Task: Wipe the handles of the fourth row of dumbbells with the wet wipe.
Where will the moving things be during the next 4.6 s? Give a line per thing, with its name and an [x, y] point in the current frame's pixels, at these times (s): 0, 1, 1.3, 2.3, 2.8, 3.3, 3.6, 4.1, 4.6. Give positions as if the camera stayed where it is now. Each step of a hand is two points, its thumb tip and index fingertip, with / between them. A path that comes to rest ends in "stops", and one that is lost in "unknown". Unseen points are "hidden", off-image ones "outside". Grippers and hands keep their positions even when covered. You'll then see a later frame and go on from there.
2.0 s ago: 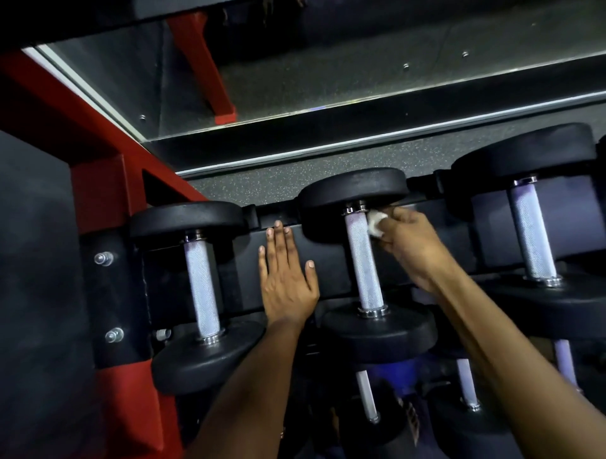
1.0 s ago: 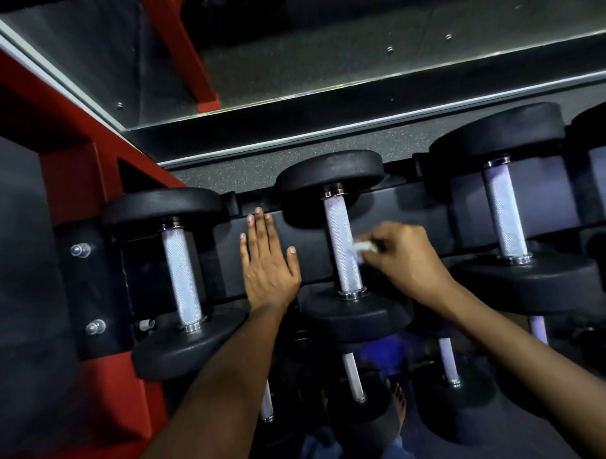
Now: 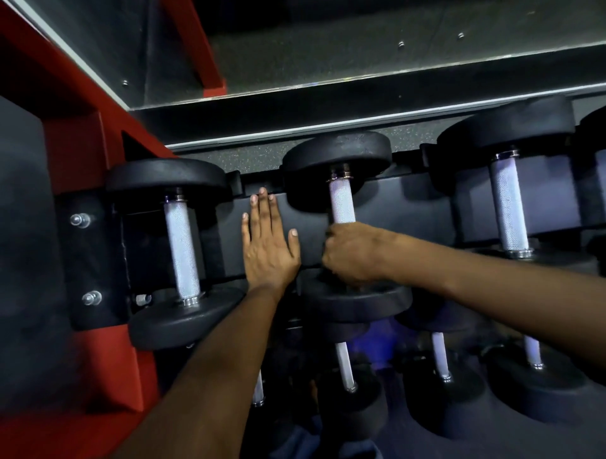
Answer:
white folded wet wipe: [290, 220] [222, 261] [198, 211] [197, 281] [207, 287] [218, 293] [181, 288] [211, 280] [187, 213]
left hand: [290, 228]/[266, 197] [101, 260]/[88, 241] [135, 245]/[114, 222] [140, 251]/[117, 226] stops
right hand: [328, 260]/[329, 260] [232, 263]/[216, 258] [204, 229]/[187, 230] [202, 295]/[186, 297] [158, 288]/[169, 290] [225, 284]/[203, 281] [194, 302]/[176, 289] [206, 274]/[194, 270] [197, 222]/[180, 217]

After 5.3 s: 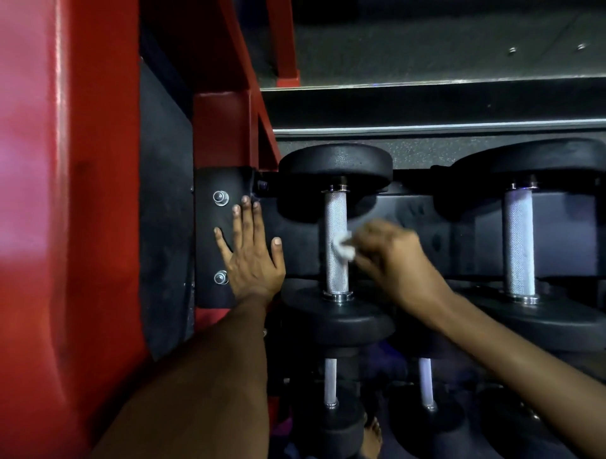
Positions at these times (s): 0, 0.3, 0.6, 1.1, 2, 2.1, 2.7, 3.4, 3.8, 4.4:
white folded wet wipe: [344, 247] [349, 280] [357, 249] [326, 282] hidden hidden [344, 195] [327, 196] [316, 197] hidden
right hand: [348, 240]/[344, 235] [350, 287]/[346, 282] [353, 266]/[347, 260] [349, 264]/[334, 254] [312, 274]/[319, 271] [322, 283]/[320, 282] [332, 201]/[324, 193] [291, 201]/[313, 199] [320, 200]/[315, 194] [337, 207]/[336, 211]

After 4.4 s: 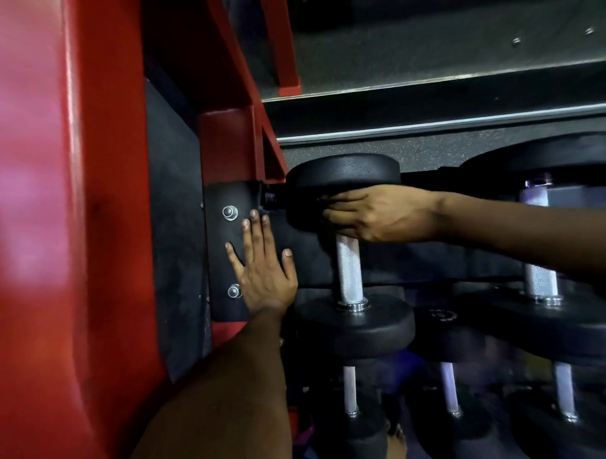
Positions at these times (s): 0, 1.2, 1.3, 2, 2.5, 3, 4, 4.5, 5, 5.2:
white folded wet wipe: hidden [332, 211] [338, 214] [392, 240] hidden hidden [382, 403] [362, 386] [362, 384] [344, 403]
left hand: [283, 249]/[258, 218] [283, 250]/[257, 219] [283, 249]/[258, 218] [293, 247]/[290, 234] outside outside [348, 379]/[341, 344] [348, 353]/[354, 330] [352, 356]/[367, 341] [354, 358]/[365, 338]
right hand: [345, 217]/[345, 219] [328, 208]/[326, 203] [318, 207]/[331, 200] [415, 254]/[407, 221] unknown

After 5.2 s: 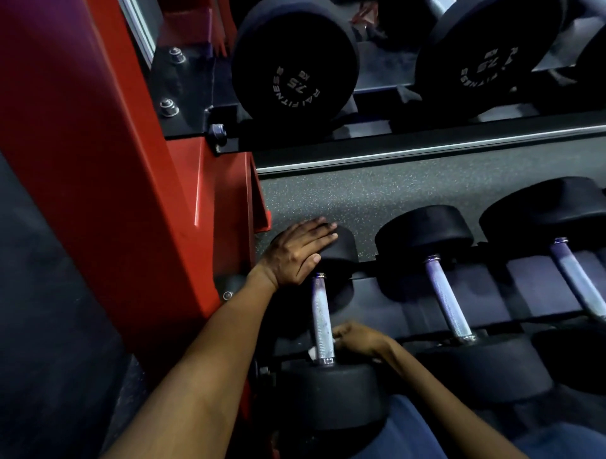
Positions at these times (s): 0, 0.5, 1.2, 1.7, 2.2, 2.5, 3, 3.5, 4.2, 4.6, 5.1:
white folded wet wipe: [318, 351] [337, 345] [327, 357] [353, 335] [323, 349] [337, 330] [337, 322] [332, 293] [316, 296] [323, 295] [331, 294]
right hand: [341, 350]/[338, 353] [340, 360]/[342, 363] [327, 343]/[317, 346] [361, 332]/[346, 328] [335, 354]/[323, 347] [339, 333]/[331, 332] [339, 311]/[337, 311] [332, 293]/[333, 304] [318, 307]/[318, 307] [321, 306]/[310, 302] [326, 349]/[319, 352]

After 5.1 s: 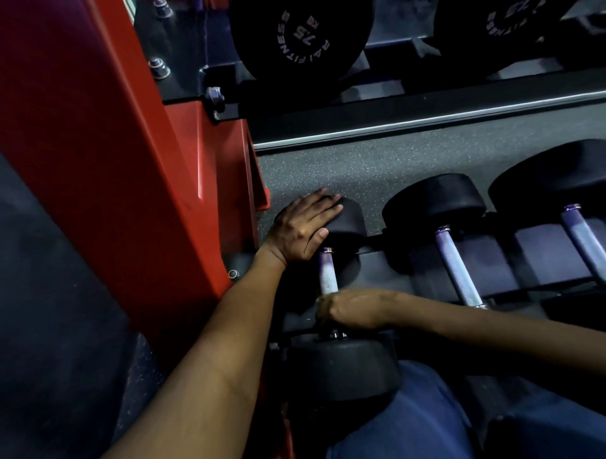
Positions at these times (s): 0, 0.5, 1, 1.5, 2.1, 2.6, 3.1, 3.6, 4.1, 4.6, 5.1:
white folded wet wipe: [339, 269] [347, 268] [337, 264] [327, 261] [329, 255] [359, 253] [391, 251] [502, 262] [464, 299] [478, 296] [474, 297]
left hand: [326, 221]/[335, 202] [337, 226]/[352, 212] [331, 223]/[349, 211] [330, 223]/[348, 212] [330, 223]/[347, 212] [332, 221]/[346, 210] [354, 222]/[358, 211] [462, 211]/[467, 186] [453, 203]/[461, 185] stops
right hand: [336, 323]/[328, 327] [351, 268]/[345, 262] [302, 262]/[314, 259] [328, 274]/[322, 273] [350, 271]/[334, 257] [335, 260]/[334, 258] [396, 257]/[387, 254] [506, 267]/[496, 262] [486, 293]/[480, 298] [484, 300]/[498, 304] [479, 292]/[481, 293]

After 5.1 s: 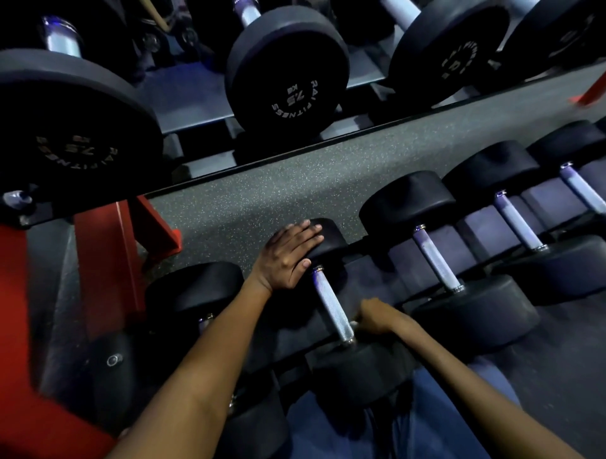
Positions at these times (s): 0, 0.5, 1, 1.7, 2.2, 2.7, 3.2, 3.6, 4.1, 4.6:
white folded wet wipe: [353, 325] [344, 341] [356, 311] [350, 309] [351, 311] [330, 271] [327, 277] [328, 273] [348, 327] [347, 339]
right hand: [356, 321]/[360, 318] [343, 322]/[337, 314] [361, 317]/[352, 320] [353, 303]/[358, 307] [349, 301]/[347, 306] [329, 275]/[331, 277] [334, 290]/[333, 285] [331, 285]/[333, 284] [347, 322]/[343, 315] [345, 323]/[343, 324]

